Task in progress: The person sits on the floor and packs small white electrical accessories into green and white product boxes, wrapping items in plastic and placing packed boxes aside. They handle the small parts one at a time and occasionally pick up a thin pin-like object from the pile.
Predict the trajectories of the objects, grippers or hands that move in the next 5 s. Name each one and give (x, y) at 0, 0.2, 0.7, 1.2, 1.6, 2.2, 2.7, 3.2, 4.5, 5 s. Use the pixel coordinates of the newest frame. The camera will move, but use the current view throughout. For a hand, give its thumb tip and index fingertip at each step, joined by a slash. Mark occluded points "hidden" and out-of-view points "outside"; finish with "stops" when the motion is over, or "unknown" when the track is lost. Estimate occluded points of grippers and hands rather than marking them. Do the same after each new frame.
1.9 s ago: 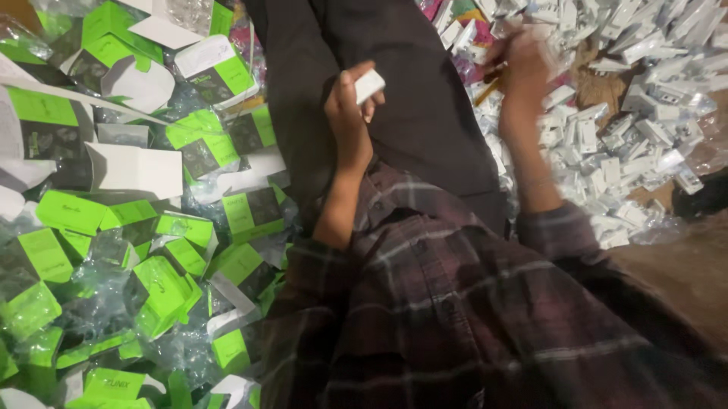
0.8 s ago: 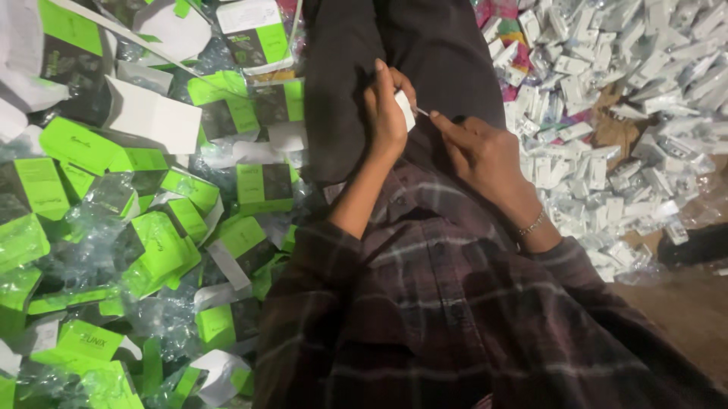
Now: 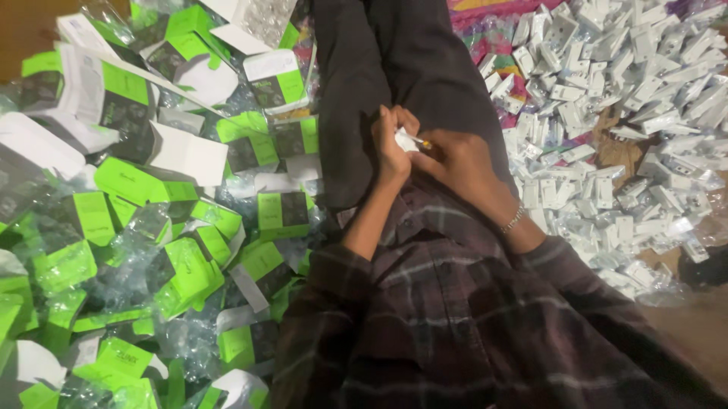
small white electrical switch: (405, 141) (399, 142) (398, 136) (407, 111) (394, 110) (402, 115) (377, 102) (407, 115) (406, 110) (399, 116)
thin amber-handled screwdriver: (422, 142) (418, 140) (407, 137) (417, 106) (424, 96) (435, 91) (445, 80) (426, 92) (427, 89) (420, 100)
left hand: (375, 106)/(400, 132) (371, 108)/(396, 134) (363, 112)/(396, 132) (417, 114)/(416, 113) (385, 110)/(396, 92) (393, 113)/(395, 103) (368, 110)/(369, 98) (408, 128)/(398, 115) (402, 117)/(408, 100) (409, 119)/(404, 109)
right hand: (415, 157)/(423, 140) (411, 152)/(416, 139) (410, 146)/(420, 143) (422, 123)/(426, 115) (414, 115)/(423, 103) (427, 104)/(427, 113) (430, 95)/(438, 98) (419, 110)/(418, 106) (421, 106)/(423, 111) (417, 108)/(424, 112)

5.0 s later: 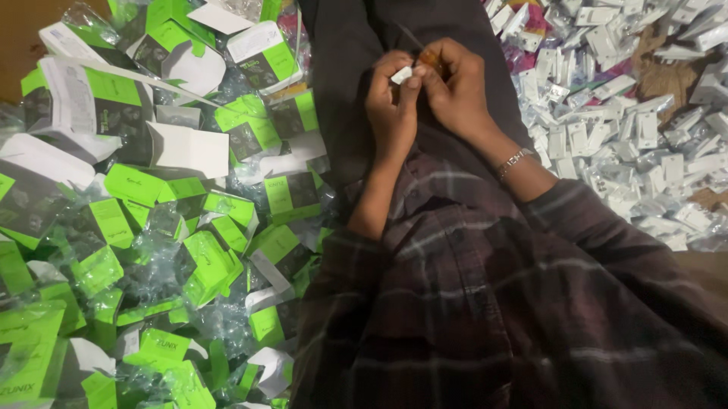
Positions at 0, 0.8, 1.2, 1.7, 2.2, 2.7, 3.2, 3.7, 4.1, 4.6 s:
small white electrical switch: (402, 75) (388, 74) (388, 75) (392, 71) (398, 72) (414, 91) (406, 94) (418, 96) (420, 99) hidden
thin amber-handled screwdriver: (423, 52) (409, 68) (412, 54) (412, 56) (421, 46) (429, 39) (428, 44) (436, 43) hidden hidden
small clear plastic wrapper: hidden hidden hidden hidden (401, 66) (408, 70) (402, 61) (413, 47) (422, 53) (389, 52)
left hand: (413, 77)/(407, 66) (388, 76)/(384, 57) (385, 76)/(380, 65) (391, 79)/(376, 78) (376, 73)/(383, 51) (408, 86)/(405, 68) (402, 91)/(398, 55) (411, 94)/(403, 48) (416, 80)/(416, 46) (391, 63)/(382, 40)
right hand: (420, 62)/(429, 66) (406, 83)/(410, 66) (415, 67)/(418, 57) (413, 69)/(420, 64) (421, 59)/(426, 60) (423, 54)/(433, 55) (416, 66)/(425, 67) (439, 52)/(439, 56) (631, 103)/(596, 116) (395, 73)/(409, 58)

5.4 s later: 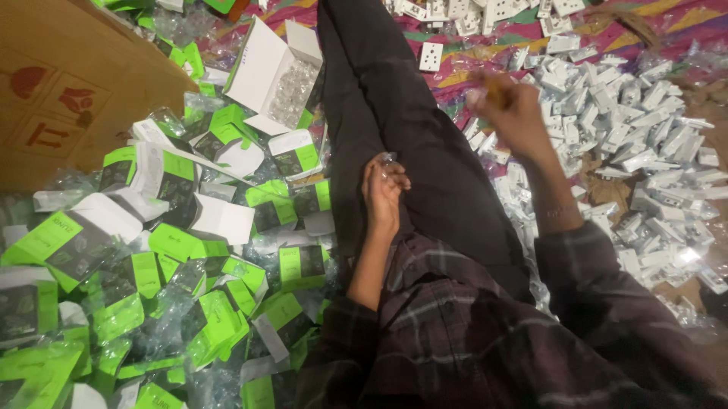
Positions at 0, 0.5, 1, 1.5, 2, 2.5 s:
thin amber-handled screwdriver: (491, 86) (461, 124) (433, 159) (407, 192) (419, 164) (414, 166)
left hand: (375, 167)/(387, 158) (250, 244)/(239, 234) (399, 208)/(382, 184) (393, 216)/(393, 200) (226, 246)/(236, 239) (223, 224)/(239, 209)
right hand: (469, 102)/(468, 97) (441, 158)/(423, 175) (400, 198)/(392, 218) (405, 204)/(397, 220) (420, 161)/(410, 176) (413, 166)/(406, 179)

